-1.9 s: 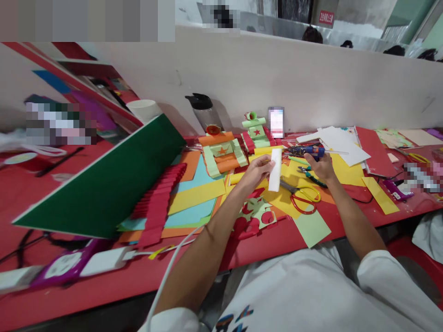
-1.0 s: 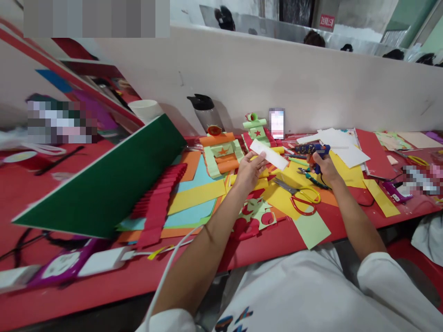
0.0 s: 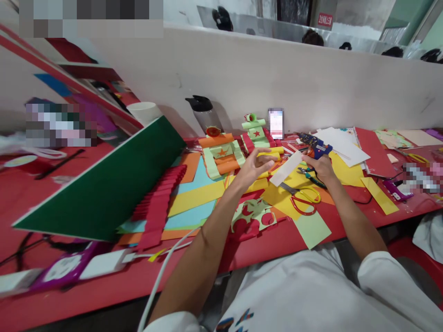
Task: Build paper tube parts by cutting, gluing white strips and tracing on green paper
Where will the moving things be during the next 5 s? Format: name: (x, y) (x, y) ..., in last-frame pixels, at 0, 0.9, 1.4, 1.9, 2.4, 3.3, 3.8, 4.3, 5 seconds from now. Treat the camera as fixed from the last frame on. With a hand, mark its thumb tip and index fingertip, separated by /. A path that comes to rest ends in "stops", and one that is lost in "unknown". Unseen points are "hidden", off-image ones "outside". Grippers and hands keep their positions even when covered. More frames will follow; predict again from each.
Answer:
white paper strip: (287, 169) (271, 169) (273, 171) (271, 170) (273, 171) (271, 169) stops
blue hot glue gun: (317, 146) (308, 149) (306, 153) (302, 155) (305, 153) (302, 157) stops
right hand: (302, 156)/(305, 155) (306, 149)/(304, 160) (300, 152)/(305, 166) (298, 155)/(304, 167) (300, 153)/(304, 165) (298, 158)/(307, 169) stops

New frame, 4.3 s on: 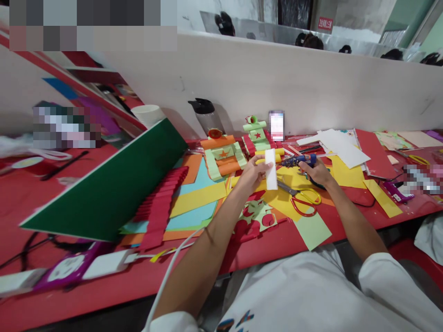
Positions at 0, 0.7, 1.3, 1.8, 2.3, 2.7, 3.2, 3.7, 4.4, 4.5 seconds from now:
blue hot glue gun: (300, 160) (300, 161) (299, 163) (297, 167) (296, 168) (298, 165) (297, 170) (298, 167) (303, 159) (304, 158)
left hand: (275, 167)/(265, 158) (275, 167)/(265, 157) (273, 164)/(262, 157) (272, 163)/(261, 156) (270, 161)/(259, 156) (269, 161)/(258, 156) (268, 160)/(258, 155) (271, 162)/(259, 156) (278, 168)/(267, 158) (278, 169)/(267, 159)
right hand: (296, 162)/(302, 170) (296, 162)/(305, 171) (296, 164)/(301, 172) (293, 170)/(303, 175) (294, 171)/(304, 177) (294, 168)/(298, 173) (294, 173)/(304, 178) (296, 169)/(304, 175) (299, 161)/(307, 169) (299, 159)/(306, 168)

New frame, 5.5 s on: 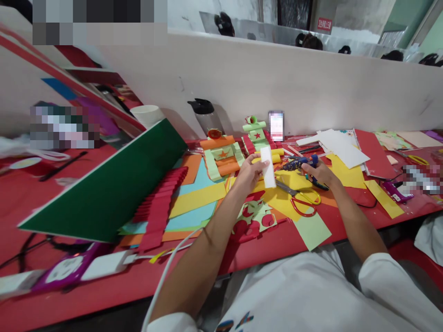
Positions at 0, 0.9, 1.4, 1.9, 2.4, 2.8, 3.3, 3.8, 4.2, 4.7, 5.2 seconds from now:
white paper strip: (268, 167) (268, 167) (267, 165) (255, 155) (255, 155) (257, 155) (260, 159) (265, 164) (266, 165) (267, 160) (276, 158)
blue hot glue gun: (302, 163) (299, 166) (299, 168) (312, 158) (312, 167) (317, 146) (319, 147) (316, 161) (314, 165) (321, 166) (321, 166)
left hand: (272, 164)/(260, 156) (273, 165)/(261, 156) (270, 162)/(259, 155) (255, 151)/(241, 150) (256, 152)/(242, 151) (258, 152)/(244, 152) (262, 155)/(248, 153) (268, 160)/(255, 153) (268, 162)/(256, 153) (266, 157)/(253, 152) (270, 158)/(260, 148)
right hand: (299, 165)/(304, 173) (296, 168)/(302, 173) (296, 171)/(303, 176) (313, 163)/(310, 171) (314, 182)/(316, 176) (317, 162)/(316, 156) (320, 159)/(320, 153) (319, 168)/(322, 163) (319, 173)/(321, 163) (289, 166)/(297, 156) (290, 161)/(300, 153)

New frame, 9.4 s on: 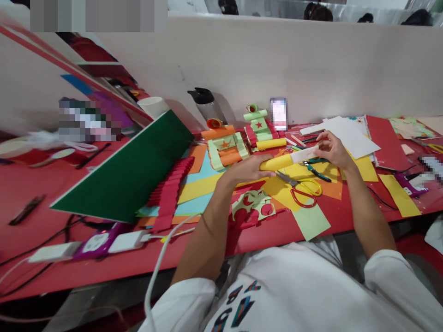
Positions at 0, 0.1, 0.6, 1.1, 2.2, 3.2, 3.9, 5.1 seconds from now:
white paper strip: (305, 155) (303, 156) (301, 158) (298, 157) (297, 158) (302, 147) (301, 148) (297, 151)
yellow paper tube: (277, 163) (279, 163) (282, 164) (281, 163) (283, 163) (277, 145) (277, 146) (273, 149)
left hand: (278, 174)/(276, 162) (280, 175)/(277, 162) (283, 175)/(282, 163) (282, 173)/(279, 159) (281, 171)/(275, 161) (256, 140)/(261, 130) (258, 142)/(259, 129) (259, 138)/(262, 133)
right hand: (313, 152)/(318, 141) (310, 154)/(316, 142) (301, 158)/(307, 146) (298, 158)/(304, 148) (297, 159)/(302, 150) (301, 148)/(310, 143) (299, 148)/(308, 145) (293, 153)/(302, 147)

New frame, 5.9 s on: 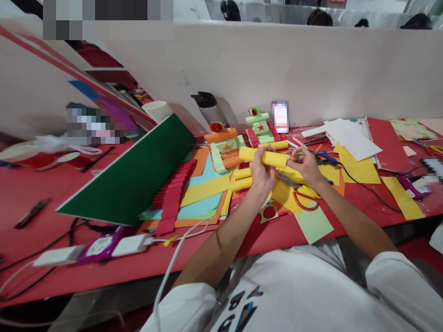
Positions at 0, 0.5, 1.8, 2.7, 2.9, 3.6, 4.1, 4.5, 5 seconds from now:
yellow paper tube: (264, 158) (280, 142) (282, 144) (288, 154) (288, 156) (289, 146) (285, 146) (285, 147) (288, 158)
left hand: (262, 144)/(264, 150) (256, 139)/(254, 140) unknown
right hand: (285, 161)/(294, 156) (300, 149)/(311, 146) (299, 150)/(310, 146) (303, 160)/(308, 150) (303, 161)/(311, 152) (306, 151)/(320, 145) (304, 150)/(318, 147) (303, 150)/(316, 148) (298, 158)/(299, 160)

